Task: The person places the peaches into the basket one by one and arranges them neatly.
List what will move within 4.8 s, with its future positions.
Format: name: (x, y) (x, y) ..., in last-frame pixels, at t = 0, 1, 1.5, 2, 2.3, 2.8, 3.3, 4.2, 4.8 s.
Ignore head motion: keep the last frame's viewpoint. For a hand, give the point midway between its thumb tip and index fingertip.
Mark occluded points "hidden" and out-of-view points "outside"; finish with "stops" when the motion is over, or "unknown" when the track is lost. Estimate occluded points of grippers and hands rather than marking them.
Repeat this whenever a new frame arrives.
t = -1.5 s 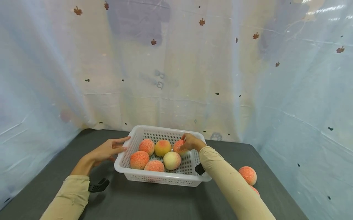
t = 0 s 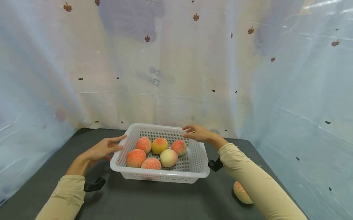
orange-red creased peach: (244, 170) (244, 170) (244, 170) (244, 170) (244, 170) (244, 171) (244, 169) (236, 157) (228, 154)
right hand: (180, 133) (207, 142) (225, 151) (233, 159) (235, 164) (240, 169) (240, 167) (233, 153) (225, 151)

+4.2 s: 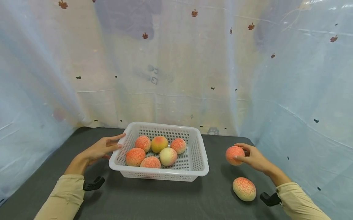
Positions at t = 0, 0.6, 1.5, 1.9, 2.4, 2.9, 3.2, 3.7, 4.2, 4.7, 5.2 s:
orange-red creased peach: (235, 155) (227, 153) (212, 148) (208, 149) (198, 150) (188, 154) (183, 158) (177, 163) stops
right hand: (232, 151) (224, 149) (210, 146) (206, 145) (196, 148) (186, 152) (180, 156) (174, 162) (174, 164) stops

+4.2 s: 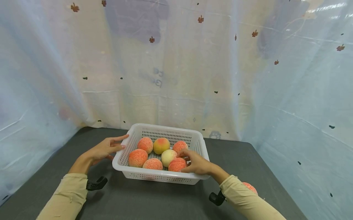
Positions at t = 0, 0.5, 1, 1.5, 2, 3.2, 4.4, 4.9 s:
right hand: (176, 166) (177, 167) (175, 168) (175, 162) (182, 154) (215, 160) (241, 186) (243, 189)

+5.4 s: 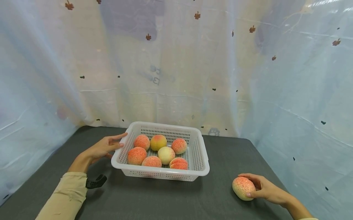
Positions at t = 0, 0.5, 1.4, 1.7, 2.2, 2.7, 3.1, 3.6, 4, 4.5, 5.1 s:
pale yellow peach with red speckles: (244, 188) (240, 180) (230, 161) (225, 155) (216, 148) (208, 144) (200, 142) (192, 142) (188, 145) (186, 146) (186, 149)
right hand: (241, 184) (238, 177) (228, 158) (223, 152) (214, 146) (204, 141) (196, 140) (188, 140) (183, 143) (181, 145) (181, 148)

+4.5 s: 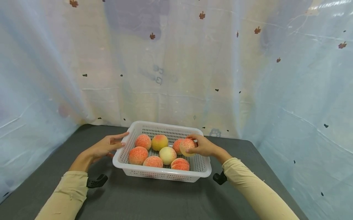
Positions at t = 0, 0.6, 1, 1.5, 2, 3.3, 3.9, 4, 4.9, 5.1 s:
pale yellow peach with red speckles: (188, 147) (188, 150) (188, 156) stops
right hand: (183, 146) (183, 149) (184, 149) (183, 147) (185, 144) (194, 140) (197, 137) (198, 136) (208, 130) (208, 130)

